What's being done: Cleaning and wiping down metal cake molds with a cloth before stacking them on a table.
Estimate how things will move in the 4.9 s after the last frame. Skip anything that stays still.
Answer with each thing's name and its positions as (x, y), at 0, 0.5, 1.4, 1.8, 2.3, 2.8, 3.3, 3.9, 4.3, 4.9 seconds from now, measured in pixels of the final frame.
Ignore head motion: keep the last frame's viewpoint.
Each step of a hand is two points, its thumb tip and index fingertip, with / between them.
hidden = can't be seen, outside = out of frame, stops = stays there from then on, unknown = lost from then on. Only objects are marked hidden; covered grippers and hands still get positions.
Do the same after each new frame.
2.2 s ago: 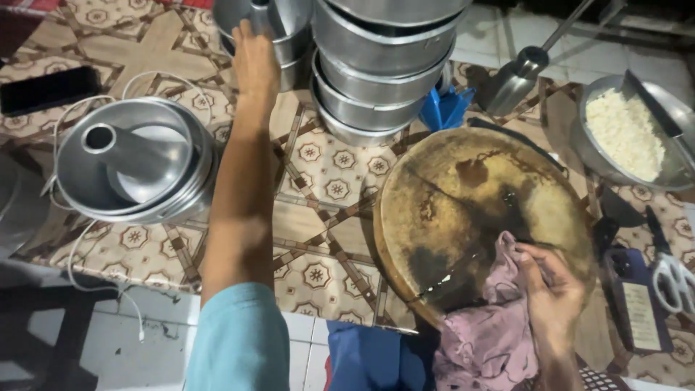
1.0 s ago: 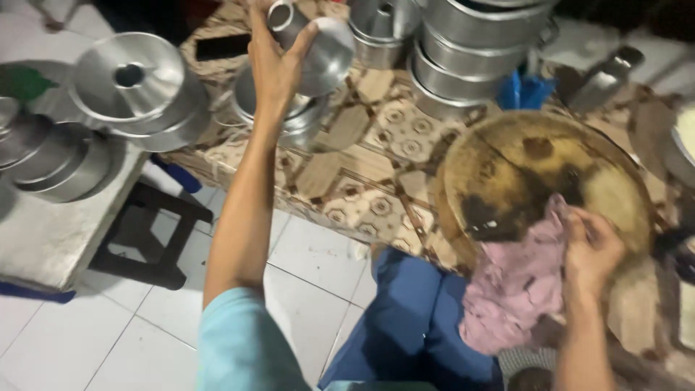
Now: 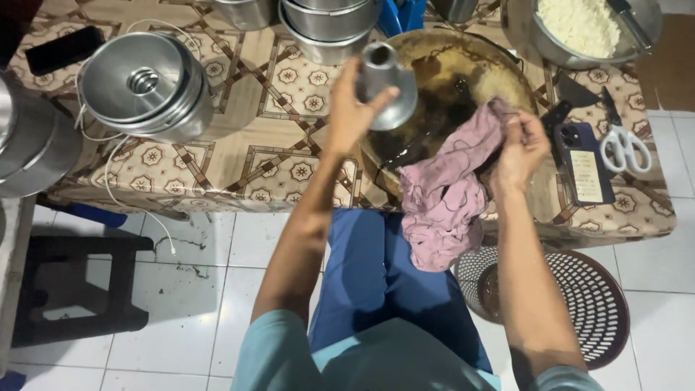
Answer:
metal cake mold tube insert: (383, 87) (384, 98) (403, 113) (399, 106) (373, 141) (371, 141) (386, 131) (410, 129) (407, 127) hidden
pink cloth: (447, 190) (439, 194) (442, 196) (426, 160) (404, 169) (405, 167) (406, 168) (426, 208) (429, 216) (419, 206)
round wooden cutting board: (447, 111) (447, 111) (447, 111) (447, 111) (449, 115) (448, 112) (433, 129) stops
left hand: (397, 92)/(368, 52) (394, 122)/(385, 81) (384, 75)/(406, 93) (403, 86)/(386, 72) (366, 122)/(360, 112) (364, 121)/(355, 113) (384, 116)/(371, 99) (389, 100)/(395, 101) (395, 88)/(405, 91) (383, 102)/(398, 104)
right hand: (510, 116)/(506, 115) (470, 129)/(461, 110) (387, 89)/(393, 88) (418, 37)/(408, 46) (408, 25)/(423, 22) (394, 33)/(408, 38) (388, 46)/(385, 32) (398, 105)/(399, 102) (391, 108)/(390, 101) (389, 98)/(394, 100)

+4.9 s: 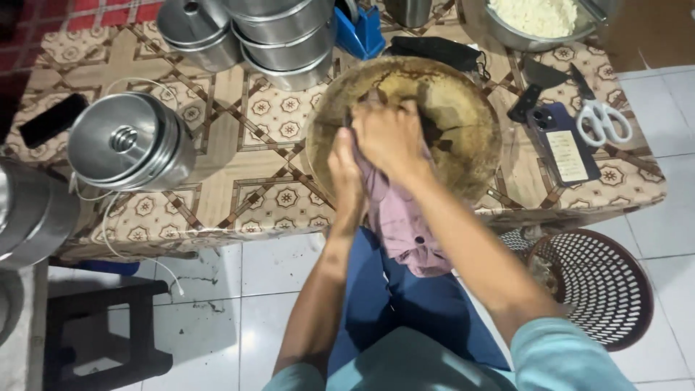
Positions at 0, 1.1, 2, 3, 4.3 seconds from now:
metal cake mold tube insert: hidden hidden (369, 146) (371, 127) (364, 131)
pink cloth: (402, 217) (409, 214) (406, 171) (408, 216) (410, 236)
left hand: (341, 127)/(361, 124) (359, 128)/(377, 131) (339, 135)/(357, 143) (309, 119)/(345, 105) (349, 125)/(375, 123)
right hand: (353, 118)/(360, 118) (363, 123)/(370, 127) (410, 90)/(412, 91) (401, 143)/(403, 118) (384, 164)/(374, 156)

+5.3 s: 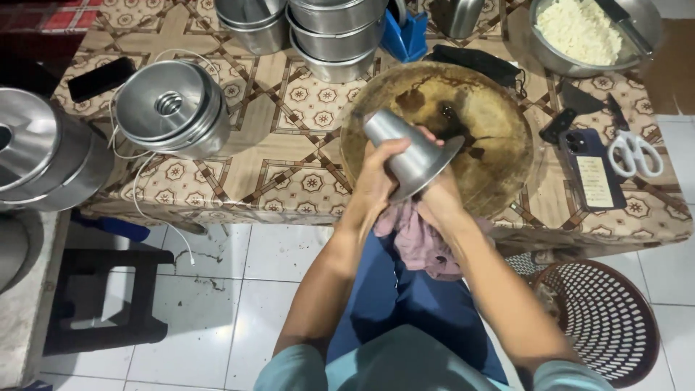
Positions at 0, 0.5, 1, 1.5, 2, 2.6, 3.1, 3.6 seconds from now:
metal cake mold tube insert: (410, 154) (410, 162) (407, 168) (406, 161) (386, 155) (382, 158) (374, 167) (384, 155)
pink cloth: (420, 237) (417, 240) (418, 248) (421, 242) (417, 241) (427, 227) (426, 215) (430, 196)
left hand: (423, 129)/(408, 121) (408, 158)/(417, 126) (407, 163)/(408, 129) (406, 148)/(403, 130) (383, 133)/(378, 134) (370, 127)/(381, 132) (369, 138)/(375, 142) (369, 127)/(392, 118)
right hand: (401, 183)/(401, 169) (394, 183)/(393, 170) (393, 181)/(389, 168) (392, 174)/(386, 161) (389, 175)/(383, 160) (421, 145)/(426, 137) (392, 163)/(389, 155) (434, 120)/(436, 105)

